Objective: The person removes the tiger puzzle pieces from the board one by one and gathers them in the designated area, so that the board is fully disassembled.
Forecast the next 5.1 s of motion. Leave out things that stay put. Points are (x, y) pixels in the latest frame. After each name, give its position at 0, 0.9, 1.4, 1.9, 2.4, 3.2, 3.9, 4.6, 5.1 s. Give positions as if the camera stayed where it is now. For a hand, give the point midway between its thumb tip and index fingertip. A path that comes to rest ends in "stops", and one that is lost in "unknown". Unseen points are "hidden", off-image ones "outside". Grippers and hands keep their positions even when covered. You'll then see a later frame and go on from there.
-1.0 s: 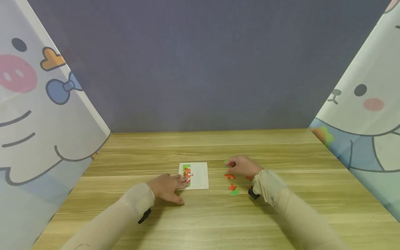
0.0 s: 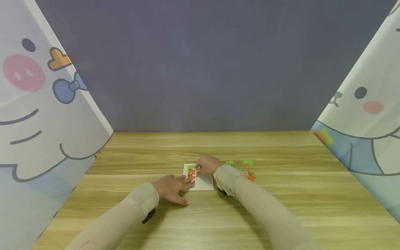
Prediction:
green and orange corner puzzle piece: (191, 169) (191, 169) (191, 168) (190, 167) (190, 167) (201, 166) (220, 163) (232, 163) (245, 159)
right hand: (195, 175) (194, 177) (192, 175) (190, 174) (192, 173) (200, 166) (221, 162) (234, 161) (247, 159)

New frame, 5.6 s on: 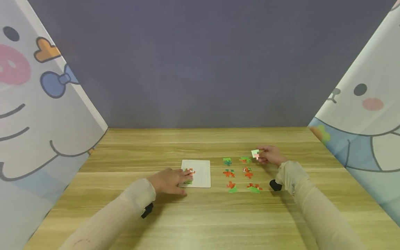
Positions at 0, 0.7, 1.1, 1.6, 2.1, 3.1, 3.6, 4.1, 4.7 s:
green and orange corner puzzle piece: (256, 153) (261, 158) stops
left hand: (188, 188) (187, 175) (186, 178) (186, 180) (188, 180) (186, 198) stops
right hand: (260, 152) (267, 156) (266, 158) (262, 156) (227, 158) (193, 174) (192, 177) (191, 174) (197, 171)

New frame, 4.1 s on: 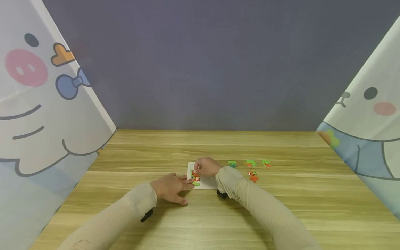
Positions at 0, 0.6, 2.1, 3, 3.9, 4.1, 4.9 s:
orange and white edge puzzle piece: (196, 174) (202, 172) (241, 173) (267, 175) (271, 176) stops
left hand: (189, 199) (188, 199) (192, 177) stops
right hand: (195, 176) (201, 172) (243, 173) (271, 176) (277, 176) (277, 175) (259, 171)

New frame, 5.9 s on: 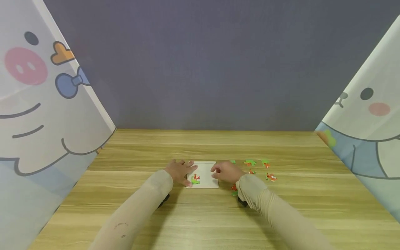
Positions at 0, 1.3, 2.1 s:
right hand: (211, 178) (196, 181) unknown

